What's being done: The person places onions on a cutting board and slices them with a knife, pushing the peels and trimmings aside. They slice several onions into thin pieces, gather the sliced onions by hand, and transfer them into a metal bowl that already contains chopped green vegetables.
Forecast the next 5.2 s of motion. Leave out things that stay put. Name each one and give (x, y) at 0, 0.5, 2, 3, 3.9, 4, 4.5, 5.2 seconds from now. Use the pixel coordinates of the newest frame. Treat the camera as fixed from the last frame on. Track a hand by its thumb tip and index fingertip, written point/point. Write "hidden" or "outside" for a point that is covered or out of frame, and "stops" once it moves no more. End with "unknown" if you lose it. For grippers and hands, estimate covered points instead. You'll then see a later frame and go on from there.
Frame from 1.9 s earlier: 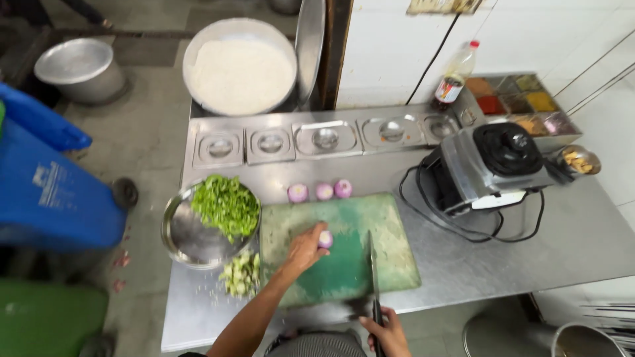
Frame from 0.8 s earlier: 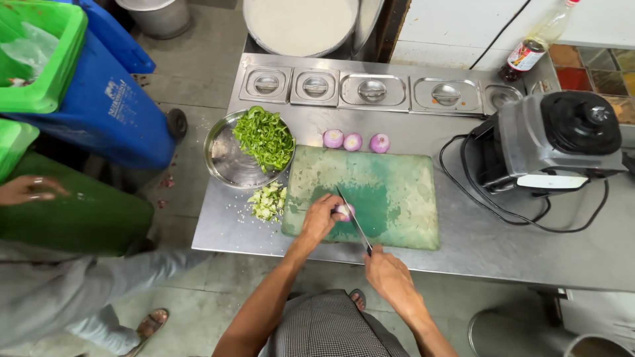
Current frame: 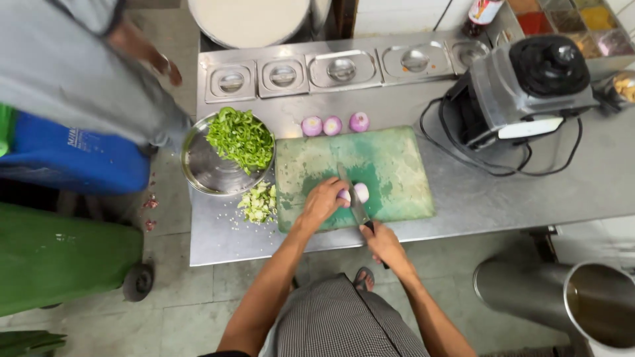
black-handled kitchen knife: (358, 208) (361, 214) (382, 195) (356, 207) (387, 207) (387, 207) (311, 217) (337, 204)
peeled red onion: (346, 195) (343, 197) (321, 192) stops
red onion half: (361, 192) (361, 192) hidden (353, 196) (344, 196) stops
onion trimmings: hidden hidden hidden hidden hidden hidden (287, 205) (256, 206)
left hand: (346, 205)/(345, 191) (343, 208)/(347, 193) (361, 200)/(364, 186) (345, 197)/(351, 189) (367, 202)/(371, 194) (367, 205)/(371, 196) (281, 201)/(286, 199) (262, 198)/(262, 193)
right hand: (362, 226)/(368, 233) (365, 231)/(369, 243) (378, 216)/(383, 226) (355, 226)/(362, 235) (386, 228)/(390, 239) (386, 229)/(390, 240) (319, 234)/(325, 242) (337, 224)/(341, 236)

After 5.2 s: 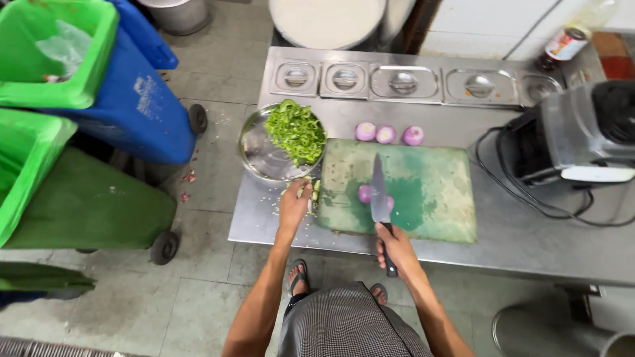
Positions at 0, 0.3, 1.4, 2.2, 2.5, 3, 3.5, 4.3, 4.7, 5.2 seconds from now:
black-handled kitchen knife: (381, 206) (407, 227) (398, 215) (382, 202) (382, 201) (390, 202) (381, 197) (384, 198) stops
peeled red onion: (365, 193) (365, 195) (375, 201) stops
onion trimmings: (301, 192) (311, 201) stops
left hand: (309, 186)/(309, 182) (361, 195)/(368, 184) (372, 199)/(379, 195) stops
right hand: (378, 225)/(379, 237) (403, 248)/(405, 257) (397, 229)/(405, 243) (387, 221)/(394, 233) (386, 219)/(394, 231) (388, 219)/(397, 229) (384, 214)/(393, 226) (383, 212)/(394, 227) (382, 215)/(393, 223) (389, 220)/(398, 231)

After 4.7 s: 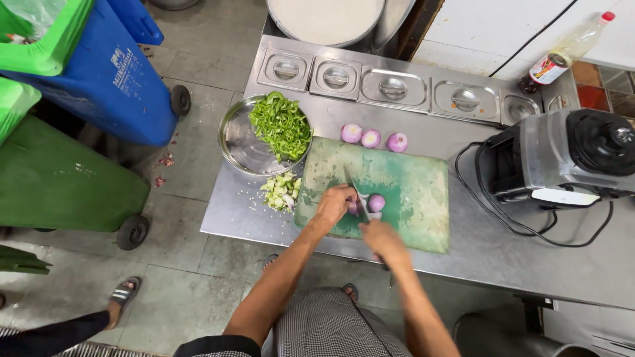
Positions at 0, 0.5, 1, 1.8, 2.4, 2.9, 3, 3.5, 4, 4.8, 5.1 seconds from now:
black-handled kitchen knife: (361, 206) (366, 207) (367, 209) (361, 207) (357, 210) (361, 205) (365, 211) (356, 207) (354, 201) (367, 200) (370, 195)

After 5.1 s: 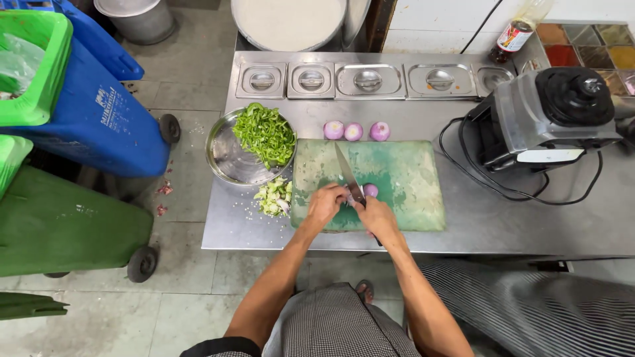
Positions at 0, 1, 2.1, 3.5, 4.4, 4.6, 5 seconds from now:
black-handled kitchen knife: (354, 187) (352, 229) (361, 211) (353, 206) (352, 202) stops
peeled red onion: (348, 196) (356, 199) (362, 197) stops
red onion half: (370, 190) (369, 192) (339, 198) stops
left hand: (343, 198)/(346, 194) (355, 193)/(365, 184) (330, 198)/(334, 186) (340, 202)/(344, 198) (337, 204)/(341, 196) stops
right hand: (354, 204)/(365, 210) (351, 239)/(359, 235) (365, 231)/(374, 234) (354, 220)/(364, 231) (351, 218)/(361, 231) stops

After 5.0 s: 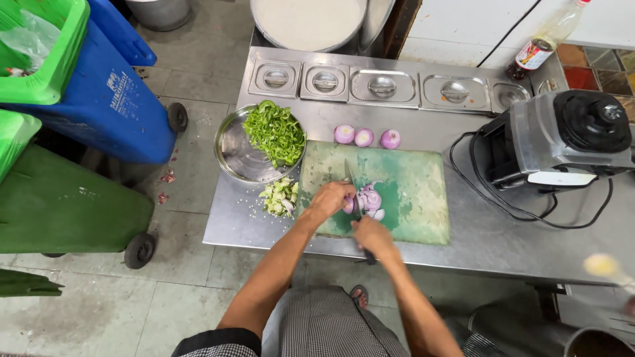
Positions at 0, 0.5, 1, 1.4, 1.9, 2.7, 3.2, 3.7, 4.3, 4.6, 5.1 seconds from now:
right hand: (355, 222)/(365, 231) (354, 224)/(364, 234) (365, 228)/(373, 239) (359, 232)/(369, 234) (359, 232)/(370, 234) (354, 230)/(365, 231) (355, 227)/(366, 231) (353, 232)/(364, 234) (358, 235)/(366, 244) (351, 233)/(363, 232) (365, 216)/(369, 226)

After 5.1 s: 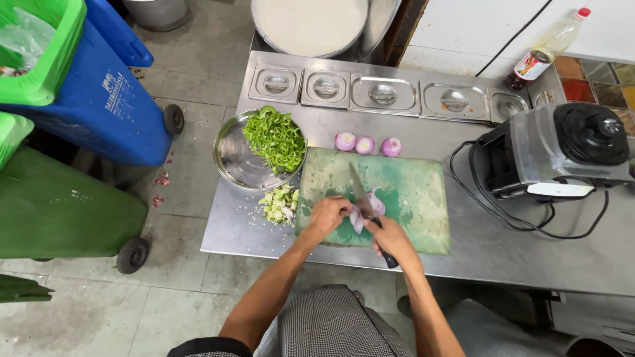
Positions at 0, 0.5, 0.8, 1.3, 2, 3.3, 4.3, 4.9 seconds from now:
black-handled kitchen knife: (365, 204) (363, 208) (360, 211) (371, 213) (356, 219) (363, 221) (353, 218) (389, 210)
peeled red onion: (344, 142) (344, 142) (360, 134) (347, 168) (343, 206) (343, 218) (341, 214) (338, 222)
left hand: (347, 212)/(349, 210) (333, 158)/(338, 147) (352, 141)/(366, 121) (349, 180)/(345, 158) (340, 216)/(340, 197) (345, 230)/(349, 207) (342, 225)/(348, 206) (357, 202)/(349, 192)
right hand: (364, 223)/(368, 232) (361, 220)/(359, 230) (360, 233)/(369, 237) (365, 236)/(374, 241) (363, 246)/(376, 247) (364, 241)/(373, 250) (353, 233)/(360, 239) (386, 236)/(394, 245)

